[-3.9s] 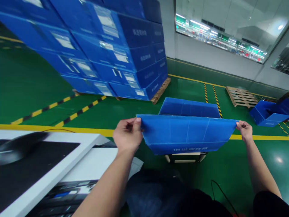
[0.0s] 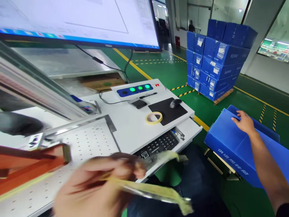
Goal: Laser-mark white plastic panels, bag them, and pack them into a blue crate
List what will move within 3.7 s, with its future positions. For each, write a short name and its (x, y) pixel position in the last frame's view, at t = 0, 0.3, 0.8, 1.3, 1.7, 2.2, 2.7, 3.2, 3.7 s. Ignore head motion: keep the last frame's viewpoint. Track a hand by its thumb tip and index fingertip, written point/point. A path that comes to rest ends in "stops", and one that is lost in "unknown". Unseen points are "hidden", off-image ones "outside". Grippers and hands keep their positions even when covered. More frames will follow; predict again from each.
strip of clear yellowish tape: hidden (171, 198) (161, 197) (163, 189) (151, 178) (112, 209) outside outside outside
right hand: (234, 118)/(237, 113) (222, 112)/(222, 110) (225, 109)/(224, 110) (234, 116)/(231, 116) (206, 150)/(201, 151) (132, 188)/(140, 183) outside outside outside

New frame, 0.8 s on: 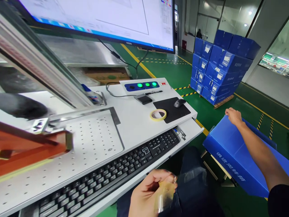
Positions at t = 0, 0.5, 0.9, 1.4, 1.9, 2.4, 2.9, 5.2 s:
blue plastic crate with flaps: (239, 154) (240, 151) (244, 148) stops
strip of clear yellowish tape: (168, 190) (170, 182) (162, 169) (119, 198) outside outside outside hidden
left hand: (172, 176)/(170, 181) (176, 171)/(173, 175) (168, 162)/(163, 169) (112, 215)/(89, 211) outside outside outside unknown
right hand: (228, 114)/(226, 115) (235, 121)/(233, 121) (209, 151)/(203, 152) (140, 180)/(145, 177) outside outside outside unknown

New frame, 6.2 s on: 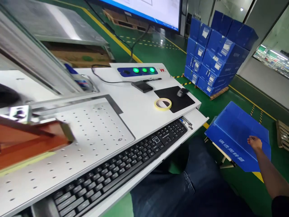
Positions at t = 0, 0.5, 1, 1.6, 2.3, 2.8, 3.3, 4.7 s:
blue plastic crate with flaps: (237, 136) (241, 136) (246, 136) (239, 147) (242, 137) (243, 136) (242, 132) (235, 128)

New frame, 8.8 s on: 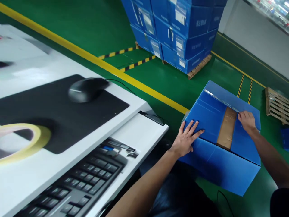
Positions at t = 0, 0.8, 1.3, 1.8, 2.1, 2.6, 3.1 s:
blue plastic crate with flaps: (224, 136) (224, 136) (224, 135) (226, 132) (228, 129) (225, 130) (227, 132)
right hand: (239, 114)/(238, 114) (254, 129)/(257, 126) (263, 123)/(266, 122) (268, 100)/(282, 97) (259, 82)/(272, 82) (233, 98)/(235, 97) (233, 98)/(235, 99)

